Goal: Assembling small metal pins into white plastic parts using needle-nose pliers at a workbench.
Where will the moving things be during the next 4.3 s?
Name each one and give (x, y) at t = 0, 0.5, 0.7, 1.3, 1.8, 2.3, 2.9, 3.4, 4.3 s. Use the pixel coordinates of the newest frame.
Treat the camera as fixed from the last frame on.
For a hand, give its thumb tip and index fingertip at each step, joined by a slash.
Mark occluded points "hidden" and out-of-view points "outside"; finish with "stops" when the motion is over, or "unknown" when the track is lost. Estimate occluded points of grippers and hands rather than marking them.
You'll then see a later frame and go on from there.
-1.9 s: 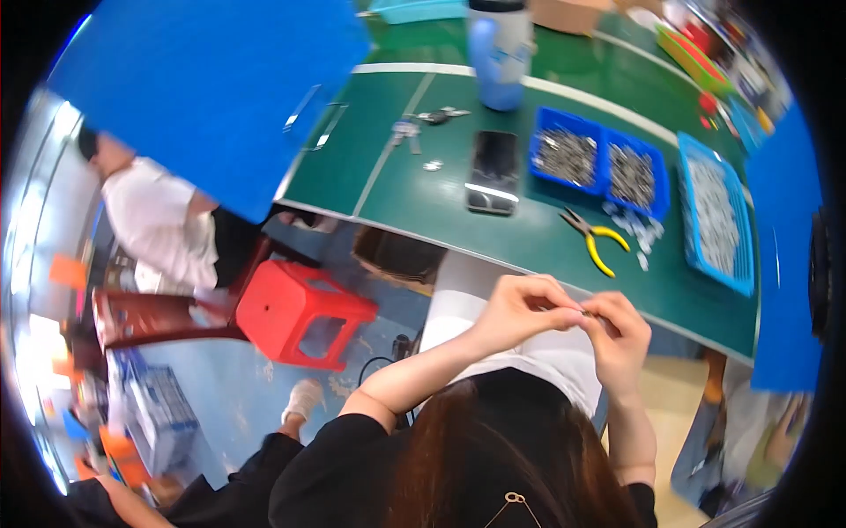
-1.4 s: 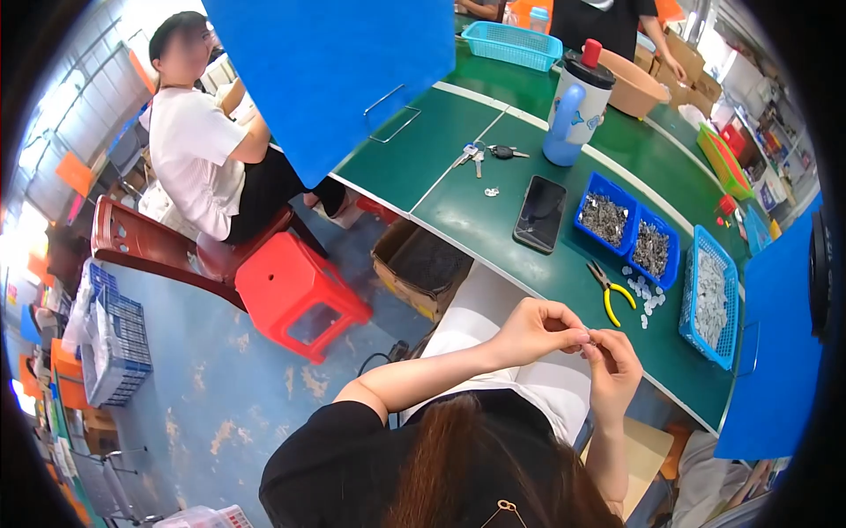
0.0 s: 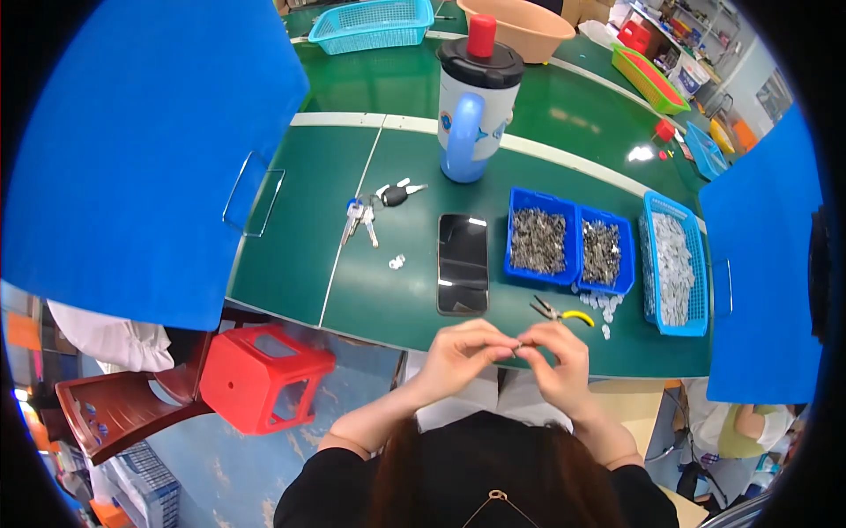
small metal clip and white plastic assembly: (517, 348) (559, 367) (567, 387) (562, 359) (553, 356) (558, 362) (554, 361) (552, 375) (523, 358)
left hand: (507, 352)/(515, 344) (543, 372)/(551, 365) (555, 393)/(564, 386) (550, 357)/(556, 350) (541, 350)/(539, 348) (548, 358)/(548, 353) (545, 367)/(545, 359) (543, 375)/(542, 368) (513, 364)/(516, 356)
right hand: (521, 350)/(524, 341) (557, 370)/(560, 362) (568, 387)/(572, 381) (565, 370)/(570, 351) (558, 366)/(564, 347) (561, 368)/(569, 356) (562, 367)/(562, 356) (555, 379)/(559, 371) (567, 344)/(573, 311)

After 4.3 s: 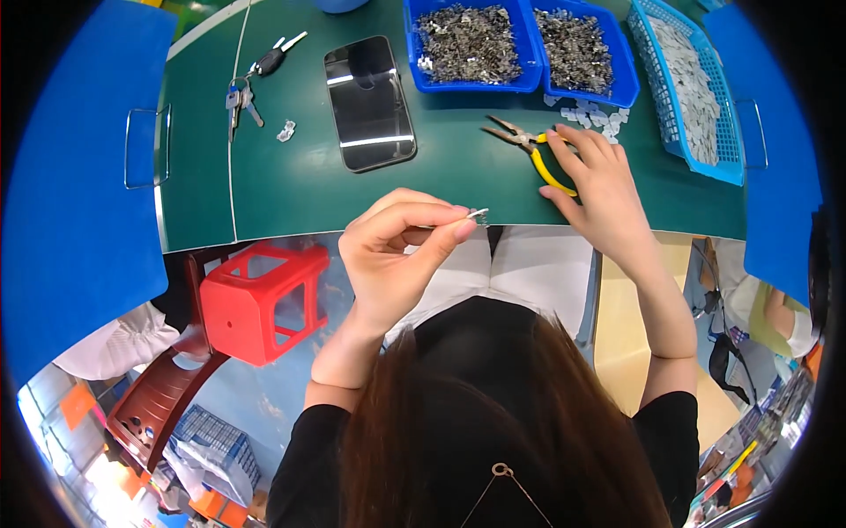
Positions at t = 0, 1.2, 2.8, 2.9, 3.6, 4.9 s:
small metal clip and white plastic assembly: (476, 215) (467, 227) (473, 245) (479, 263) (487, 235) (439, 100)
yellow-handled needle-nose pliers: (534, 144) (545, 235) (580, 251) (587, 269) (584, 242) (530, 152)
left hand: (463, 226)/(461, 213) (455, 234)/(450, 224) (443, 247)/(447, 249) (448, 261)/(456, 263) (459, 233)/(471, 229) (421, 100)/(428, 94)
right hand: (557, 184)/(556, 136) (588, 228)/(554, 199) (611, 248)/(603, 218) (615, 253)/(611, 236) (584, 267)/(600, 218) (456, 100)/(448, 89)

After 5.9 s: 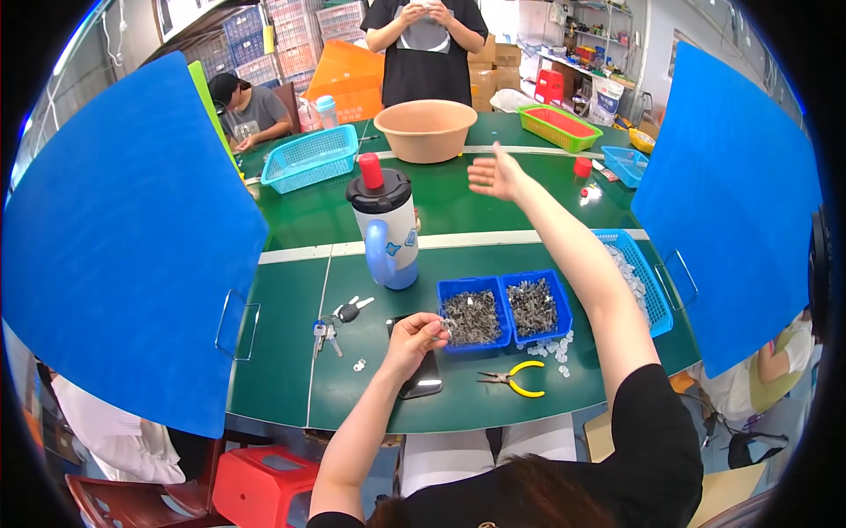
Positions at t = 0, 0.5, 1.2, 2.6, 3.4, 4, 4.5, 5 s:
small metal clip and white plastic assembly: (448, 325) (448, 313) (449, 315) (523, 412) (539, 446) (540, 445) (513, 225) hidden
peach plastic basin: (426, 129) (426, 129) (447, 159) (510, 283) stops
left hand: (434, 323)/(439, 319) (433, 310)/(438, 307) (432, 310)/(438, 308) (510, 414)/(512, 409) (520, 443)/(528, 442) (523, 441)/(528, 443) (475, 391)/(477, 372) (473, 428)/(484, 410)
right hand: (494, 143)/(474, 163) (494, 116)/(454, 137) (484, 139)/(485, 161) (561, 338)/(550, 328) (543, 437)/(545, 426) (539, 441)/(543, 430) (524, 213)/(526, 210) (559, 362)/(552, 355)

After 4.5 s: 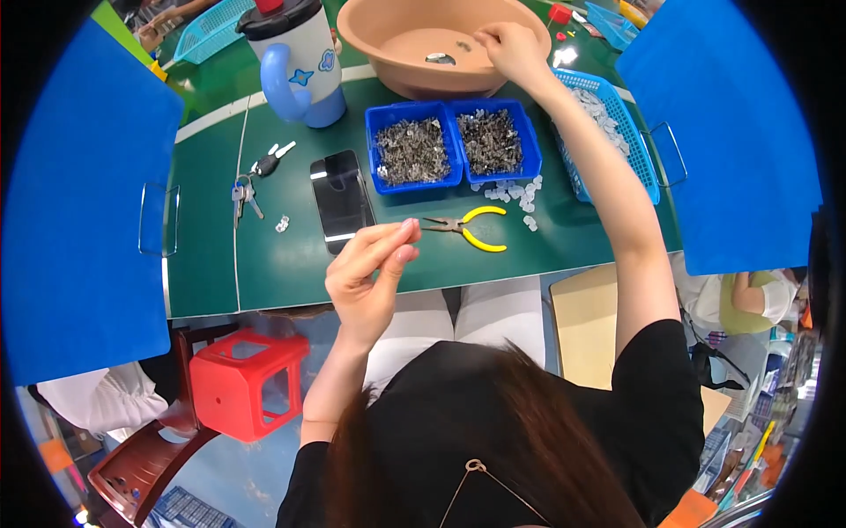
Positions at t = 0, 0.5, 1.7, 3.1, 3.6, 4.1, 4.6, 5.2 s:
small white plastic part: (530, 223) hidden (530, 219) (446, 252) (424, 241) stops
left hand: (410, 247)/(411, 220) (414, 295)/(425, 272) (440, 252)/(440, 213) (435, 267)/(434, 254) (415, 246)/(414, 238) (425, 255)/(424, 244) (410, 254)/(408, 234) (413, 249)/(411, 239)
right hand: (479, 32)/(482, 31) (524, 212)/(515, 203) (535, 225)/(536, 212) (456, 256)/(447, 252) (454, 179)/(451, 170) (451, 202)/(448, 194) (476, 235)/(473, 229) (414, 139)/(398, 126)

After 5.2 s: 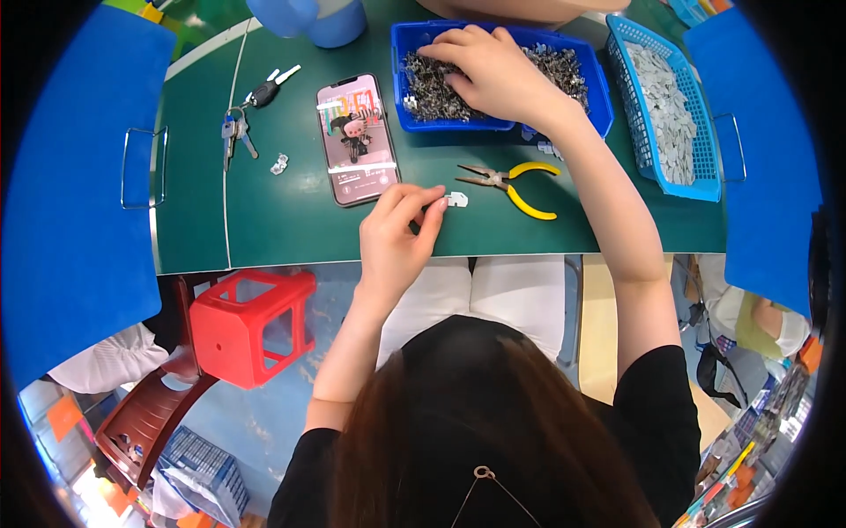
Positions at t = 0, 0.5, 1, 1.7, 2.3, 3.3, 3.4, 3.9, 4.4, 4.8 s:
small metal clip: hidden hidden (465, 32) (461, 68) (462, 65) (458, 75) (457, 76) (461, 93) (487, 71) (491, 129)
left hand: (443, 206)/(441, 193) (444, 205)/(444, 194) (440, 201)/(442, 191) (462, 84)/(450, 66) (457, 79)/(448, 64) (441, 74)/(443, 70) (440, 75)/(444, 72) (439, 85)/(455, 86) (453, 82)/(447, 75) (477, 142)/(479, 128)
right hand: (454, 70)/(434, 52) (446, 62)/(441, 52) (476, 28)/(460, 28) (479, 63)/(460, 63) (490, 57)/(466, 59) (477, 75)/(466, 69) (476, 78)/(466, 72) (479, 99)/(473, 84) (499, 77)/(492, 67) (507, 124)/(485, 130)

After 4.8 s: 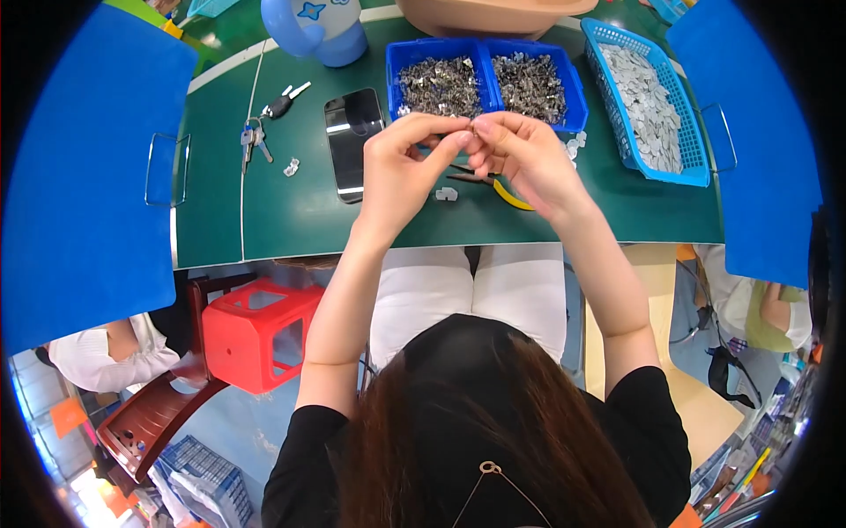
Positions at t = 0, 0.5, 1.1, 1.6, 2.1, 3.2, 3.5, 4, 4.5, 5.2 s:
small white plastic part: (447, 194) (447, 194) (452, 194) (480, 226) (478, 227) (473, 226) (473, 232) (477, 237) (481, 244) (482, 256)
small metal clip: (472, 127) (451, 235) (483, 207) (491, 217) (491, 228) (482, 224) (481, 229) (481, 233) (489, 242) (490, 256)
left hand: (460, 139)/(462, 128) (447, 231)/(450, 231) (446, 200)/(439, 190) (470, 226)/(460, 196) (468, 233)/(453, 206) (467, 234)/(452, 221) (466, 233)/(458, 216) (474, 247)/(469, 230) (471, 248)/(467, 238) (472, 259)/(465, 255)
right hand: (485, 121)/(468, 129) (462, 248)/(455, 227) (491, 215)/(487, 203) (497, 228)/(493, 213) (496, 239)/(496, 218) (494, 229)/(489, 213) (490, 234)/(486, 224) (490, 241)/(488, 225) (492, 255)/(491, 234) (489, 269)/(488, 246)

